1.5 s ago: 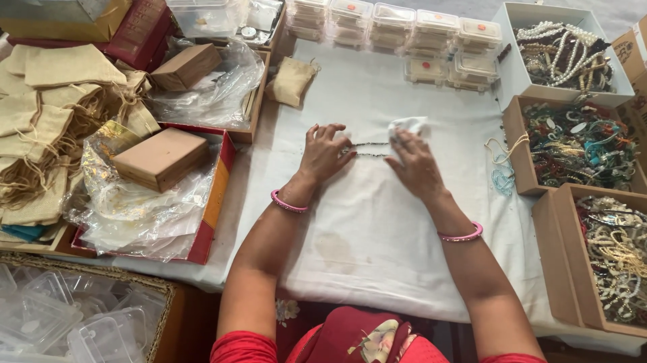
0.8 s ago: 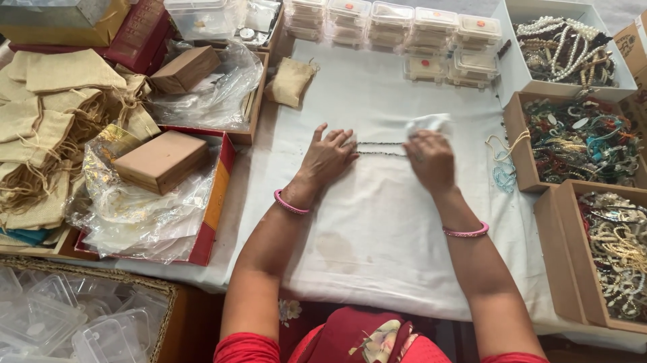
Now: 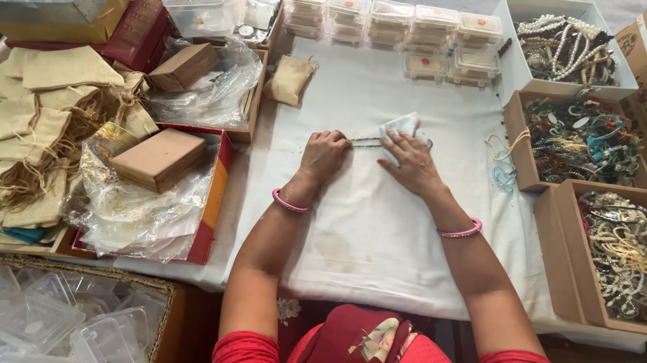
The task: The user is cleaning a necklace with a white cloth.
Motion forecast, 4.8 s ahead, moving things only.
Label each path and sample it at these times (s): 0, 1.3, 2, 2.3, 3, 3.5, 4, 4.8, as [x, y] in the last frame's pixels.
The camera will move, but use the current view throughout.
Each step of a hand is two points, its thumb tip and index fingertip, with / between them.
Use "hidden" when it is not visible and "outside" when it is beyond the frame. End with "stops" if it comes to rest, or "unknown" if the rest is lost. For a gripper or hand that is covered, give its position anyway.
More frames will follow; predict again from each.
white cleaning cloth: [401, 131] [382, 138] [390, 133] [464, 127] [461, 133] [403, 131] [385, 127] [431, 121]
dark beaded necklace: [378, 142] [392, 142] [377, 142] [383, 138] [383, 142] [383, 142] [391, 142] [382, 149]
left hand: [348, 148]/[348, 147] [348, 154]/[347, 149] [353, 153]/[348, 147] [352, 151]/[350, 147] [348, 153]/[346, 150] [352, 155]/[350, 152] [353, 154]/[352, 152] [357, 161]/[350, 161]
right hand: [378, 160]/[382, 138] [364, 175]/[368, 152] [373, 162]/[378, 144] [434, 128]/[445, 124] [417, 136]/[438, 129] [373, 157]/[384, 138] [364, 160]/[374, 136] [407, 144]/[401, 138]

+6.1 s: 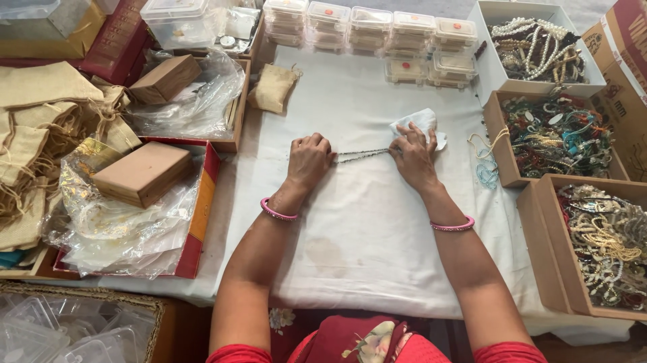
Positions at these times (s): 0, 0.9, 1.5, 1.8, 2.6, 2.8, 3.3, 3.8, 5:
white cleaning cloth: [419, 128] [396, 133] [364, 145] [412, 124] [373, 137] [352, 132] [373, 118] [375, 122] [412, 123]
dark beaded necklace: [366, 154] [363, 154] [368, 155] [367, 152] [366, 141] stops
left hand: [336, 153]/[327, 149] [334, 157]/[328, 152] [331, 158]/[328, 152] [334, 158]/[329, 151] [320, 167]/[316, 155] [317, 176]/[312, 164] [345, 155]/[341, 143] [376, 143]/[374, 127] [334, 147]/[333, 132]
right hand: [389, 151]/[391, 148] [382, 156]/[389, 144] [373, 165]/[355, 158] [412, 141]/[410, 132] [391, 152]/[375, 143] [371, 149]/[353, 142] [388, 134]/[376, 125] [377, 142]/[375, 131] [411, 141]/[405, 130]

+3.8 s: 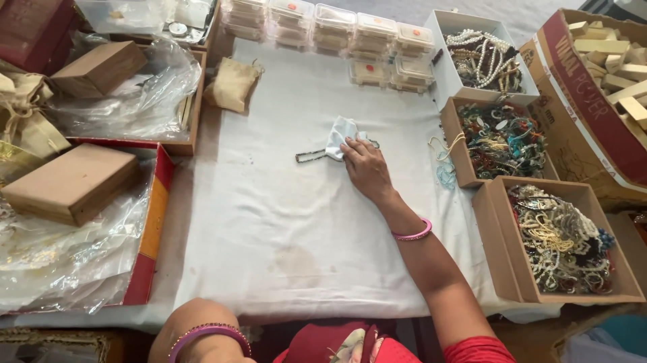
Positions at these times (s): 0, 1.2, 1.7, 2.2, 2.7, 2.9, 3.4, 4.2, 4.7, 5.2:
white cleaning cloth: [343, 137] [381, 138] [348, 151] [345, 154] [364, 135] [339, 157] [372, 134] [352, 147] [382, 129] [389, 140]
dark beaded necklace: [334, 151] [336, 155] [334, 154] [344, 160] [340, 163] [346, 161] [339, 162] [336, 159] [345, 159] [345, 158]
left hand: [356, 176]/[355, 161] [301, 163]/[298, 146] [308, 163]/[306, 163] [327, 176]/[315, 176] [319, 171]/[313, 169] [315, 173]/[312, 165] [313, 170]/[312, 167] [323, 178]/[319, 171] [320, 177]/[314, 169] [322, 174]/[311, 167]
right hand: [346, 157]/[343, 145] [378, 154]/[372, 142] [356, 166]/[334, 156] [364, 158]/[340, 145] [368, 151]/[359, 140] [330, 180]/[326, 163] [368, 152]/[370, 143] [355, 163]/[339, 153] [381, 148]/[368, 136] [382, 155]/[373, 143]

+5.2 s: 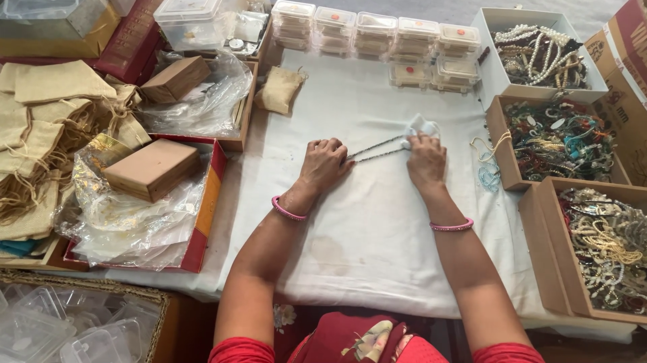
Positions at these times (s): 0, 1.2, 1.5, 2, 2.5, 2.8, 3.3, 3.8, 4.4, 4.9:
white cleaning cloth: [421, 131] [379, 138] [423, 132] [412, 132] [371, 142] [437, 133] [449, 149] stops
dark beaded necklace: [377, 150] [380, 152] [384, 152] [378, 152] [381, 144] [381, 137] [391, 142] [384, 141] [379, 144] [352, 143]
left hand: [354, 163]/[343, 157] [357, 171]/[349, 162] [358, 168]/[351, 160] [353, 162]/[347, 158] [342, 146]/[336, 138] [339, 134]/[332, 129] [348, 138]/[346, 135] [351, 127]/[356, 119] [356, 129]/[353, 133] [344, 128]/[349, 111]
right hand: [415, 149]/[407, 137] [384, 155]/[366, 150] [417, 145]/[412, 138] [410, 147]/[401, 137] [377, 159]/[360, 151] [429, 145]/[425, 142] [353, 140]/[354, 126] [358, 140]/[358, 125] [363, 132]/[368, 129] [354, 148]/[349, 145]

